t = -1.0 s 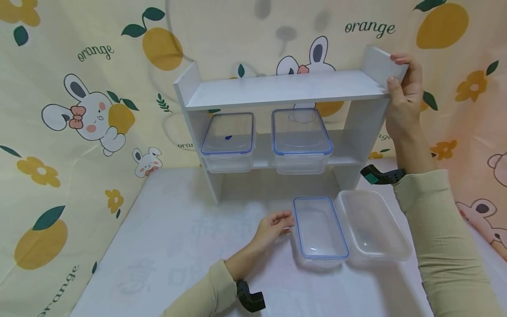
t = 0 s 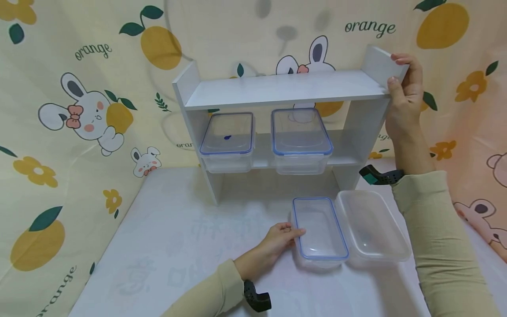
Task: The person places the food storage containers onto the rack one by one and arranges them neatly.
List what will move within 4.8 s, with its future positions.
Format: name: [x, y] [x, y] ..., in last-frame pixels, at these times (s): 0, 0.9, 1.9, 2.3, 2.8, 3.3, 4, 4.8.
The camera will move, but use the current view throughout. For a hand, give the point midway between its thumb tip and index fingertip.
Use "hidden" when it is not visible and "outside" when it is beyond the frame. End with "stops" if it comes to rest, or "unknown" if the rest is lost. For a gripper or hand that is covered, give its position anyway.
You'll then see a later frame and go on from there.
clear food container with blue-rimmed lid: [318, 232] [317, 233] [314, 235] [315, 237] [314, 236] [311, 230] [308, 228] [304, 222]
left hand: [304, 229] [305, 232] [300, 234] [300, 235] [298, 236] [294, 230] [289, 228] [283, 221]

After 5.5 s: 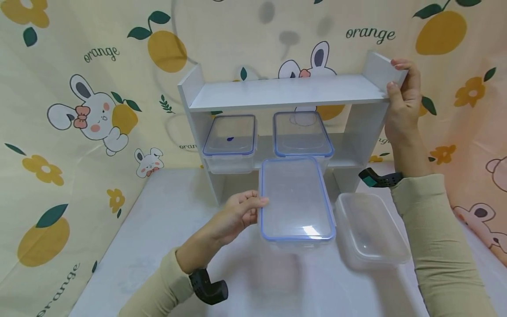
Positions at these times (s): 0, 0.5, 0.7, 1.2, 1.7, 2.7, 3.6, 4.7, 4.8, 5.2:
clear food container with blue-rimmed lid: [296, 203] [289, 194] [287, 188] [280, 177] [270, 162] [247, 128] [238, 104] [242, 96] [242, 95] [240, 92]
left hand: [273, 204] [264, 194] [260, 190] [256, 177] [245, 161] [220, 123] [207, 102] [208, 90] stops

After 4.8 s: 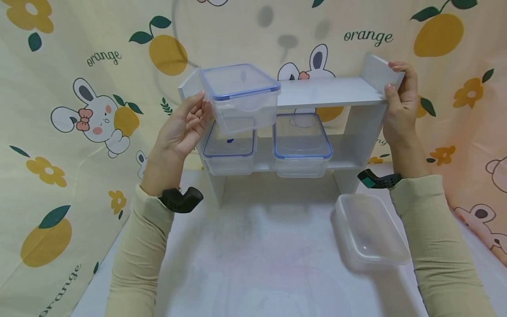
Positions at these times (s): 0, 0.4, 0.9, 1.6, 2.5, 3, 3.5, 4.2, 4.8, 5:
clear food container with blue-rimmed lid: [241, 97] [239, 94] [240, 91] [238, 85] [238, 85] [238, 84] [236, 81] [223, 82] stops
left hand: [209, 92] [208, 90] [209, 90] [203, 84] [217, 93] [249, 98] [254, 93] [236, 91] [243, 104] [248, 111]

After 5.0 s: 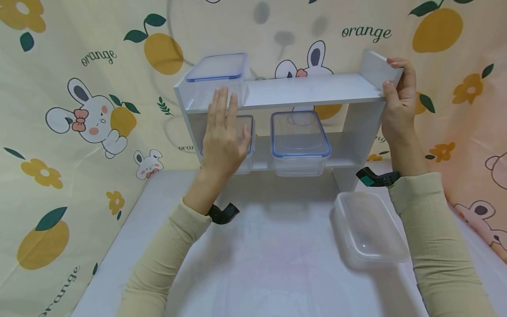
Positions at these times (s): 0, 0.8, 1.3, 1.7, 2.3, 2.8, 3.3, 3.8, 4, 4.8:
left hand: [244, 109] [267, 143] [284, 172] [294, 188] [308, 206] [318, 217] [328, 230] [339, 234] [342, 234] [349, 230]

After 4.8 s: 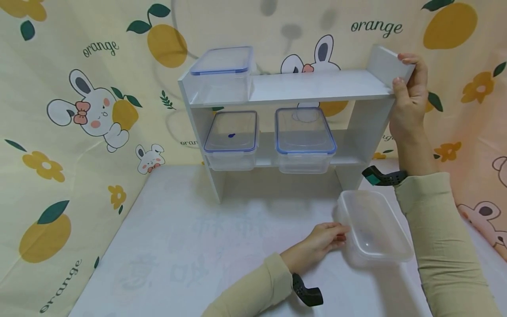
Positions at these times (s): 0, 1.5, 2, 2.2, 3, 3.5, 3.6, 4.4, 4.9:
clear food container with white-rimmed lid: [375, 228] [367, 229] [360, 229] [356, 229] [335, 230] [335, 229] [335, 229] [331, 231] [328, 232]
left hand: [353, 228] [348, 230] [341, 231] [337, 231] [317, 231] [317, 235] [318, 236] [318, 239] [314, 238]

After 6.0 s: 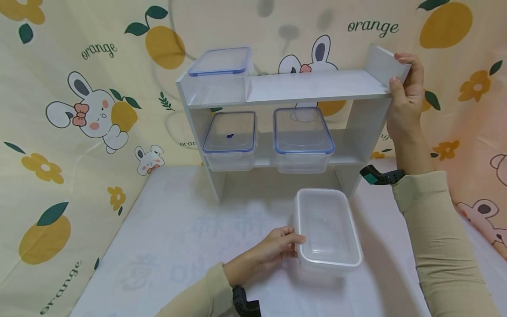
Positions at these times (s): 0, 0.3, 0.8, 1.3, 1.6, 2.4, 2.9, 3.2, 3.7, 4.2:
clear food container with white-rimmed lid: [327, 231] [329, 231] [329, 230] [328, 227] [329, 226] [328, 217] [328, 215] [328, 211] [328, 201] [327, 187]
left hand: [310, 238] [310, 239] [308, 238] [308, 237] [306, 235] [305, 226] [303, 224] [303, 220] [302, 209] [301, 196]

